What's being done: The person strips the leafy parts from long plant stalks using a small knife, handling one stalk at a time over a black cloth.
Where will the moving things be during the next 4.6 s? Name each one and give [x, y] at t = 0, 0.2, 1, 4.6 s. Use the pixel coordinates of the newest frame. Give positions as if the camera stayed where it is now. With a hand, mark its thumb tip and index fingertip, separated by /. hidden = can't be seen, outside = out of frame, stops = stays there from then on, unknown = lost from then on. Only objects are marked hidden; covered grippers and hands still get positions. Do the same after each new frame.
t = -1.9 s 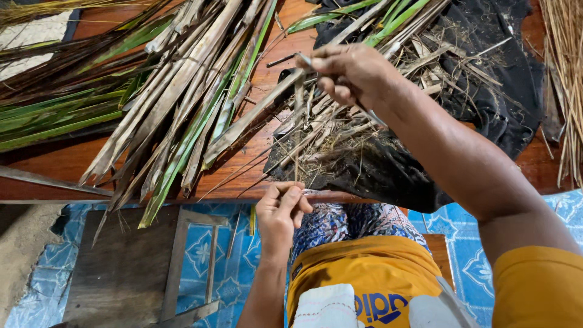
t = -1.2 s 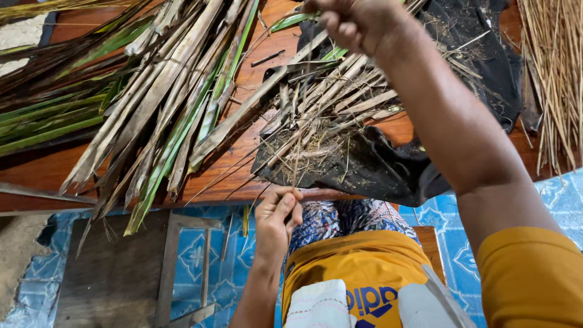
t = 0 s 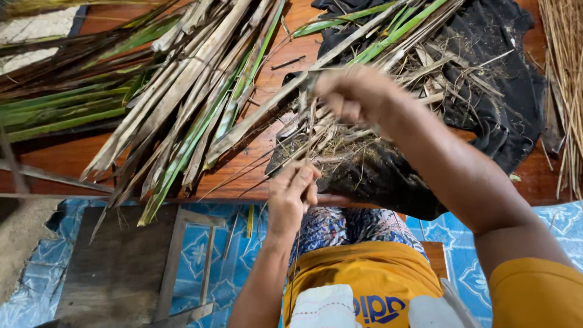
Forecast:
small knife: [355, 98] [356, 92] [359, 140] [367, 128]
thin stripped leaf rib: [306, 164] [294, 154] [298, 163] hidden
left hand: [309, 170]/[319, 175] [299, 165]/[306, 169] [299, 171]/[298, 167] [242, 56]/[238, 46]
right hand: [318, 82]/[319, 92] [332, 83]/[322, 88] [302, 134]/[301, 142] [457, 104]/[453, 79]

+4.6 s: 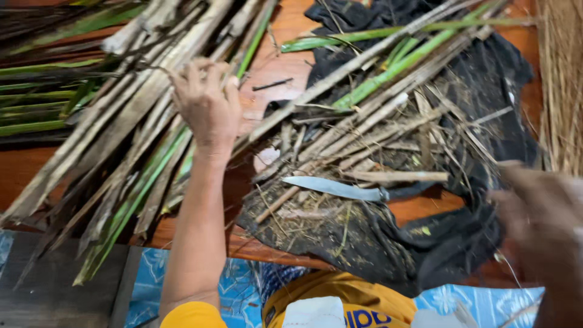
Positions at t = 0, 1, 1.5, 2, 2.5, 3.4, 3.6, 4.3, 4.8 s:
small knife: [364, 192] [366, 187] [366, 187] [365, 189] [366, 187] [365, 188] [361, 189] [365, 157] [385, 151]
dried brown palm leaf stalk: hidden hidden hidden hidden [193, 77] [127, 119] [196, 131] [319, 137] [348, 129]
left hand: [229, 81]/[226, 69] [251, 92]/[252, 87] [270, 40]/[262, 30] [215, 32]/[209, 40] [206, 46]/[200, 38] [160, 42]/[162, 44] [213, 76]/[228, 84] [325, 132]/[325, 125] [357, 133]/[354, 124]
right hand: [468, 194]/[470, 166] [338, 195]/[332, 177] [349, 197]/[331, 178] [348, 195]/[331, 177] [344, 196]/[330, 178] [346, 197]/[332, 177] [345, 195]/[333, 180] [355, 155]/[344, 140] [376, 134]/[363, 118]

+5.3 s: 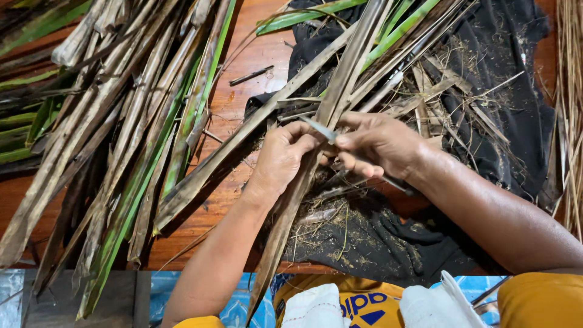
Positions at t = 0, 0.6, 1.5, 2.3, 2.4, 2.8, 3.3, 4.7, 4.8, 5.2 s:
small knife: [355, 153] [350, 150] [348, 157] [364, 162] [364, 162] [358, 161] [374, 120] [498, 104] [500, 102] [383, 139]
dried brown palm leaf stalk: [321, 135] [321, 135] [316, 143] [323, 150] [323, 150] [337, 149] [342, 149] [277, 124] [285, 125] [311, 139]
left hand: [325, 140]/[326, 137] [323, 137]/[326, 136] [319, 142]/[324, 141] [318, 147]/[323, 162] [318, 148]/[326, 161] [333, 155]/[343, 164] [338, 151]/[344, 162] [296, 129]/[299, 125] [295, 128]/[306, 125] [318, 139]/[327, 149]
right hand: [342, 141]/[324, 118] [342, 139]/[328, 122] [336, 150]/[316, 128] [362, 165]/[331, 143] [360, 164]/[330, 142] [354, 156]/[335, 140] [363, 119]/[354, 110] [433, 89]/[424, 83] [434, 78]/[432, 80] [353, 135]/[336, 122]

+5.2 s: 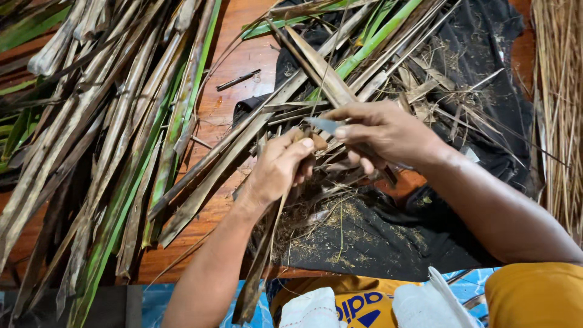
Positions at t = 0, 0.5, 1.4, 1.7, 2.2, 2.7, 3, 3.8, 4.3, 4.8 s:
small knife: [373, 138] [358, 160] [370, 162] [368, 149] [434, 94] [384, 138] [364, 160] [410, 124] [376, 138] [374, 138]
dried brown palm leaf stalk: [302, 141] [309, 145] [316, 149] [320, 148] [329, 158] [320, 147] [323, 151] [328, 155] [325, 152] [320, 146]
left hand: [309, 141]/[318, 150] [315, 144]/[323, 159] [323, 152]/[333, 154] [327, 154]/[334, 164] [333, 160]/[343, 174] [321, 147]/[328, 147] [325, 147]/[327, 148] [325, 154]/[335, 159] [325, 153]/[328, 156] [323, 149]/[330, 146]
right hand: [344, 136]/[326, 123] [334, 143]/[315, 129] [343, 142]/[320, 130] [345, 132]/[329, 128] [412, 48]/[400, 45] [358, 117]/[340, 107] [335, 147]/[316, 136] [382, 89]/[360, 80] [356, 118]/[336, 105] [349, 119]/[340, 107]

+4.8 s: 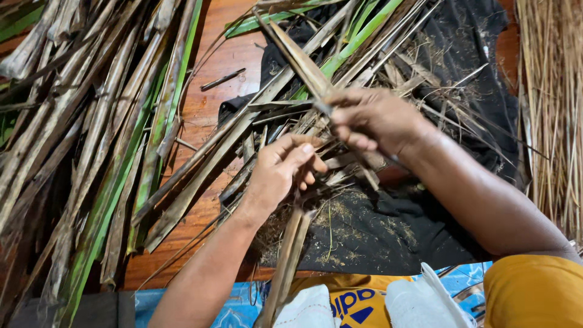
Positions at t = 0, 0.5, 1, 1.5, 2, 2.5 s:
small knife: [363, 136] [357, 142] [438, 81] [354, 155] [386, 111] [367, 134]
dried brown palm leaf stalk: [308, 146] [310, 145] [323, 163] [306, 145] [322, 162] [316, 158]
left hand: [311, 149]/[318, 145] [314, 150]/[317, 147] [322, 165]/[331, 169] [307, 148]/[317, 147] [321, 162]/[330, 163] [317, 156]/[323, 153]
right hand: [337, 117]/[327, 105] [329, 124]/[320, 119] [424, 32]/[411, 23] [329, 145]/[306, 133] [361, 83]/[345, 77] [340, 112]/[325, 96]

